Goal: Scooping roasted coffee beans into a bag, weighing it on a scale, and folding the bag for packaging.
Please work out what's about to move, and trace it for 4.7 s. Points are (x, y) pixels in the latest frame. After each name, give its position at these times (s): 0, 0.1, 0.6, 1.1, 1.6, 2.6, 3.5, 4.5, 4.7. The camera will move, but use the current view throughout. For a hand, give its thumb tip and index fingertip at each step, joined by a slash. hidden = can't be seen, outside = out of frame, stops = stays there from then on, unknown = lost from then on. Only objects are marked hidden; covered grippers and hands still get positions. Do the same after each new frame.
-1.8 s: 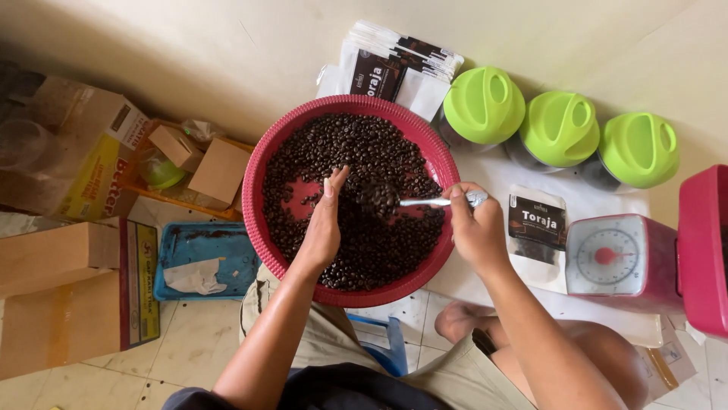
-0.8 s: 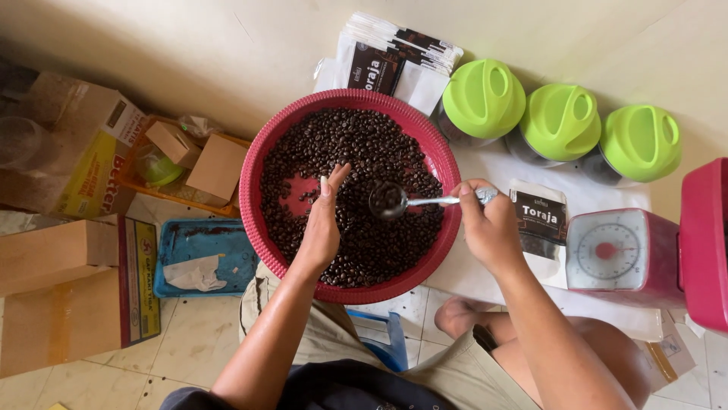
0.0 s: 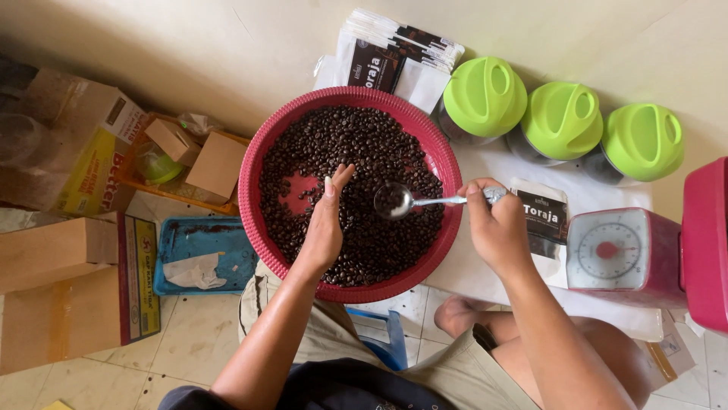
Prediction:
metal spoon: (435, 202) (440, 195) (439, 200) (434, 206) (445, 195) (444, 202) (457, 202) (477, 204) (478, 206)
left hand: (327, 181)/(352, 163) (329, 180)/(352, 163) (332, 179)/(356, 161) (333, 183)/(357, 164) (344, 188)/(367, 165) (392, 223)/(406, 193) (397, 208)/(415, 187) (413, 230)/(431, 189) (418, 232)/(437, 197)
right hand: (478, 188)/(461, 199) (483, 187)/(468, 197) (485, 189)/(467, 198) (475, 191)/(459, 201) (491, 184)/(475, 194) (490, 189)/(471, 199) (503, 191)/(483, 200) (525, 196)/(505, 205) (525, 197)/(505, 206)

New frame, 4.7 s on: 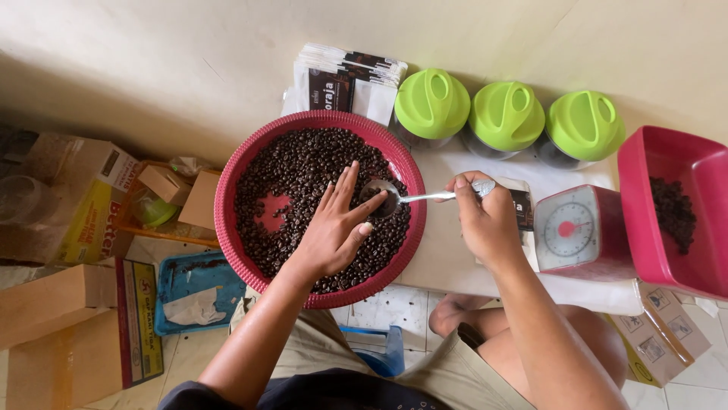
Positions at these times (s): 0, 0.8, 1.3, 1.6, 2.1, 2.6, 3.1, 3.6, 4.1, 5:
metal spoon: (424, 197) (526, 190) outside outside (457, 195) (375, 187) (374, 196) (382, 193) (393, 191) (400, 189)
left hand: (370, 226)/(388, 194) (397, 173)/(420, 157) (471, 201)/(485, 189) (457, 191)/(462, 175) (310, 181)/(317, 172) (292, 199)/(295, 190) (274, 187)/(296, 175) (275, 178)/(302, 163) (265, 187)/(306, 167) (271, 187)/(312, 169)
right hand: (463, 183)/(449, 194) (582, 185)/(561, 191) outside outside (474, 206)/(467, 208) (392, 184)/(390, 189) (399, 183)/(389, 194) (414, 176)/(403, 189) (426, 175)/(415, 189) (436, 172)/(425, 186)

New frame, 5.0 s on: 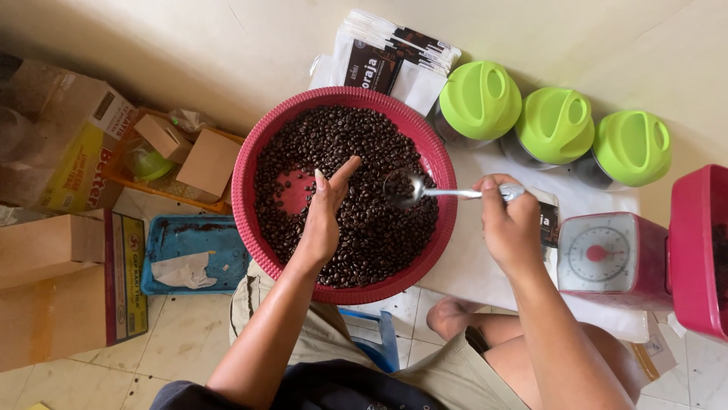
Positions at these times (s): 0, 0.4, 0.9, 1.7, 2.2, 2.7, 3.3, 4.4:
metal spoon: (447, 192) (447, 197) (447, 195) (444, 202) (440, 205) (441, 205) (436, 208) (436, 212)
left hand: (318, 176)/(357, 158) (322, 178)/(363, 161) (322, 177)/(362, 161) (385, 210)/(405, 194) (388, 226)/(402, 196) (364, 225)/(388, 192) (349, 228)/(391, 202) (342, 216)/(379, 207)
right hand: (492, 182)/(475, 193) (492, 184)/(475, 196) (494, 183)/(477, 195) (488, 191)/(472, 202) (486, 194)/(468, 204) (486, 193)/(469, 205) (479, 196)/(462, 208) (480, 201)/(464, 211)

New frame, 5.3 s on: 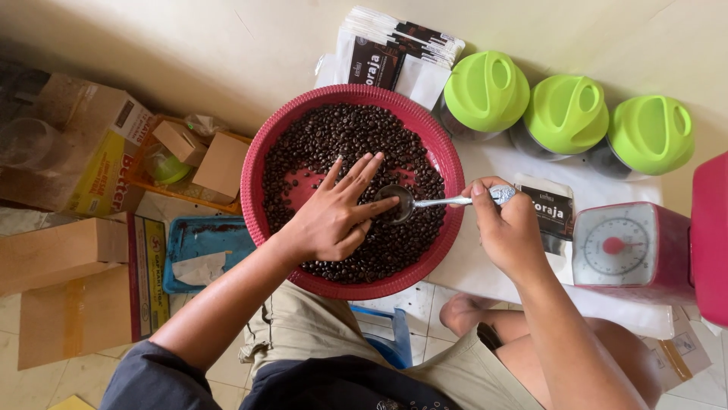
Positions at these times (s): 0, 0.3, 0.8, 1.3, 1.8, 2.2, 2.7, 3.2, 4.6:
metal spoon: (439, 202) (439, 202) (456, 197) (618, 190) outside outside (528, 201) (415, 194) (416, 217)
left hand: (362, 226)/(400, 202) (381, 235)/(402, 202) (346, 169)/(372, 149) (434, 178)/(455, 164) (481, 184)/(501, 185) (470, 174)/(487, 175) (336, 171)/(333, 162) (331, 182)/(332, 168) (251, 212)/(291, 185)
right hand: (483, 187)/(465, 200) (482, 187)/(464, 200) (501, 180)/(483, 192) (709, 182)/(674, 191) outside outside (560, 216)/(548, 213) (440, 195)/(430, 202) (459, 217)/(447, 218)

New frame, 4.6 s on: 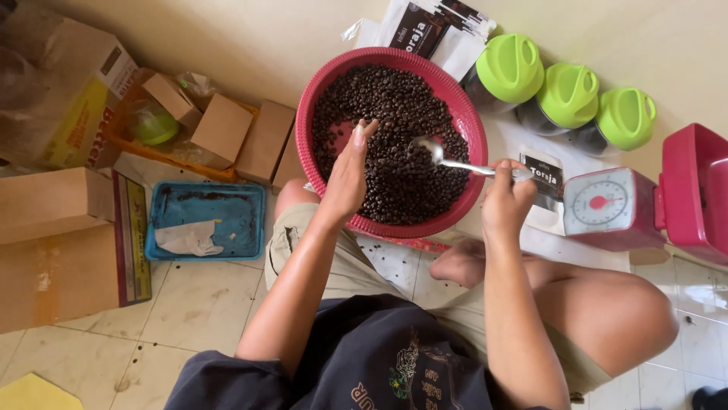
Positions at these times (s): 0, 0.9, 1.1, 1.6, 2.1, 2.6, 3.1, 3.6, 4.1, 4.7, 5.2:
metal spoon: (464, 166) (472, 168) (471, 169) (476, 174) (493, 172) (475, 171) (473, 167) (479, 167) (480, 166) (491, 173) (541, 173)
left hand: (360, 134)/(377, 121) (381, 146)/(393, 134) (388, 145)/(400, 134) (410, 141)/(418, 132) (434, 126)/(438, 121) (436, 160)/(445, 146) (438, 169)/(447, 149) (443, 172)/(450, 146) (447, 175)/(457, 150) (430, 122)/(439, 112) (480, 126)/(484, 120)
right hand: (506, 165)/(492, 167) (513, 172)/(499, 174) (514, 170)/(499, 175) (518, 177)/(503, 183) (533, 178)/(516, 185) (517, 172)/(499, 179) (512, 168)/(493, 176) (520, 170)/(500, 177) (520, 168)/(501, 175) (531, 174)/(513, 181) (583, 177)/(562, 185)

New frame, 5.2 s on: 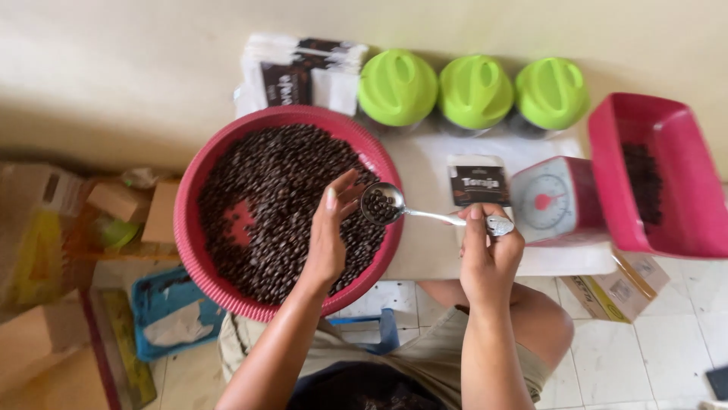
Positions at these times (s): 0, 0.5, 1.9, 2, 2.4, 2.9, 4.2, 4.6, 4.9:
metal spoon: (430, 215) (714, 238) (332, 188) (310, 206) (325, 210) (331, 207) (331, 199) stops
left hand: (329, 195)/(354, 173) (353, 194)/(369, 177) (242, 209)/(250, 191) (242, 210)/(251, 190) (231, 208)/(247, 183) (237, 209)/(254, 185) (240, 207)/(256, 186) (244, 209)/(259, 186) (279, 219)/(283, 192)
right hand: (475, 209)/(458, 221) outside (350, 193)/(345, 200) (331, 199)/(326, 212) (350, 202)/(344, 210) (361, 201)/(353, 210) (369, 198)/(359, 208) stops

